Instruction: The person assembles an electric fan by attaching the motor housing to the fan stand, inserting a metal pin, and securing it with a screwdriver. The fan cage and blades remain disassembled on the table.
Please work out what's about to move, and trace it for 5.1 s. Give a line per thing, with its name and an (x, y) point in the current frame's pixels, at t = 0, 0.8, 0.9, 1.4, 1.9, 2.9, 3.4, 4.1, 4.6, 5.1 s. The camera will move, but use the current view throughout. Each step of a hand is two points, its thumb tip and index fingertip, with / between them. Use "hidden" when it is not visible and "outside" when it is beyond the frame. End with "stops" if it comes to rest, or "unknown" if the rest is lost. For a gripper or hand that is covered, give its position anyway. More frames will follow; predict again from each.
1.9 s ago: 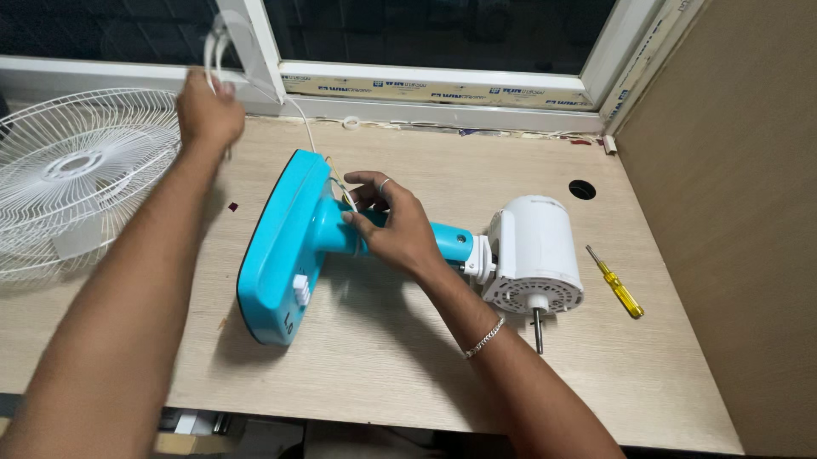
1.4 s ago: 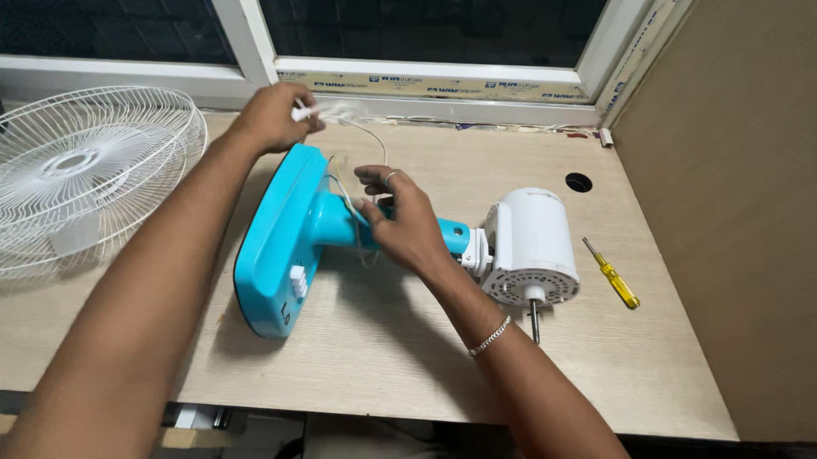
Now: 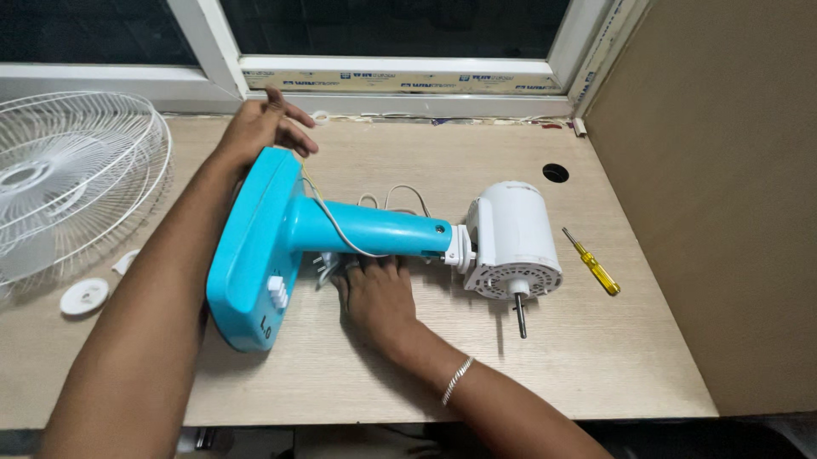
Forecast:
blue fan stand with white motor: (377, 232) (377, 232) (377, 232) (377, 232) (377, 232) (377, 232) (376, 235) (377, 250) (378, 242) (387, 248)
white power cord with plug: (370, 236) (364, 314) (367, 297) (479, 197) (262, 60) (338, 141) stops
left hand: (272, 82)/(307, 124) (297, 271)/(303, 238) (337, 342)/(357, 253) (386, 143)/(411, 108) (245, 44)/(249, 32) (271, 379)/(248, 312) (265, 327)/(241, 281) (228, 255)/(217, 261) (260, 267)/(224, 268) (414, 332)/(385, 305)
right hand: (339, 283)/(352, 280) (366, 328)/(357, 318) (385, 299)/(367, 285) (476, 229)/(495, 162) (556, 233)/(570, 207) (501, 345)/(550, 232) (515, 300)/(521, 236) (554, 254)/(567, 203) (586, 226)/(586, 196) (580, 275)/(612, 255)

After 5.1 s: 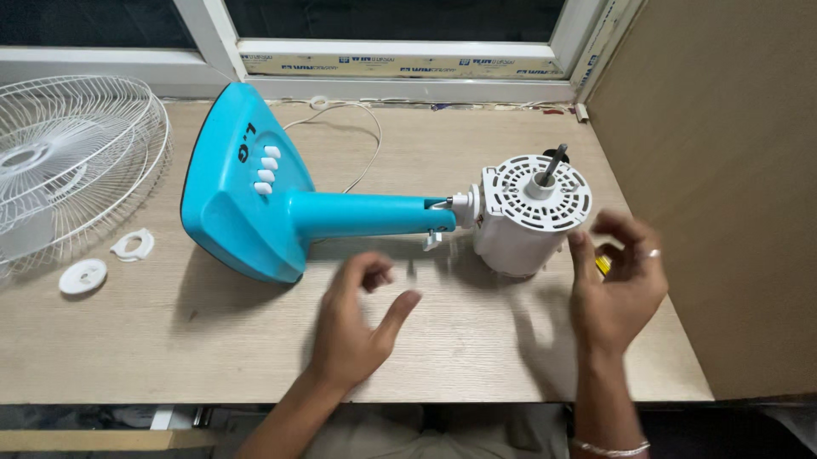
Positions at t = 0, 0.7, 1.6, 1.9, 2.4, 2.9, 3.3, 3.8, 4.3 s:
blue fan stand with white motor: (379, 213) (380, 224) (381, 228) (381, 232) (381, 234) (377, 234) (377, 229) stops
white wing knob screw: (433, 241) (433, 269) (429, 279) (425, 286) (430, 280) (426, 282) (423, 286) (500, 334) (529, 331)
left hand: (405, 294)/(377, 269) (375, 212)/(417, 212) (389, 207)/(420, 209) (388, 209)/(424, 213) (384, 214)/(421, 211) (381, 214)/(416, 206) (380, 212)/(414, 204) (381, 216)/(406, 195) (404, 216)/(407, 203)
right hand: (565, 237)/(595, 217) (428, 253)/(436, 256) (429, 262)/(452, 270) (428, 270)/(441, 256) (430, 269)/(440, 258) (445, 270)/(451, 259) (416, 278)/(428, 265) (483, 332)/(503, 316) (594, 280)/(612, 266)

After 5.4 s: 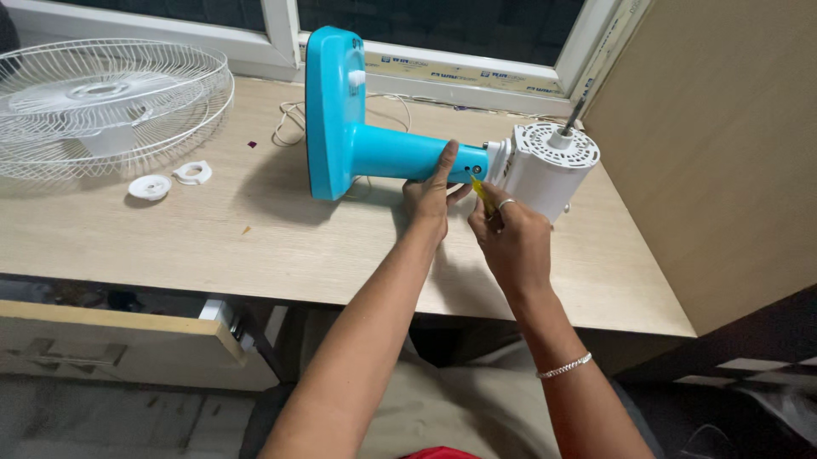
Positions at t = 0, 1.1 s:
right hand: (478, 203)/(485, 181) (472, 179)/(475, 170)

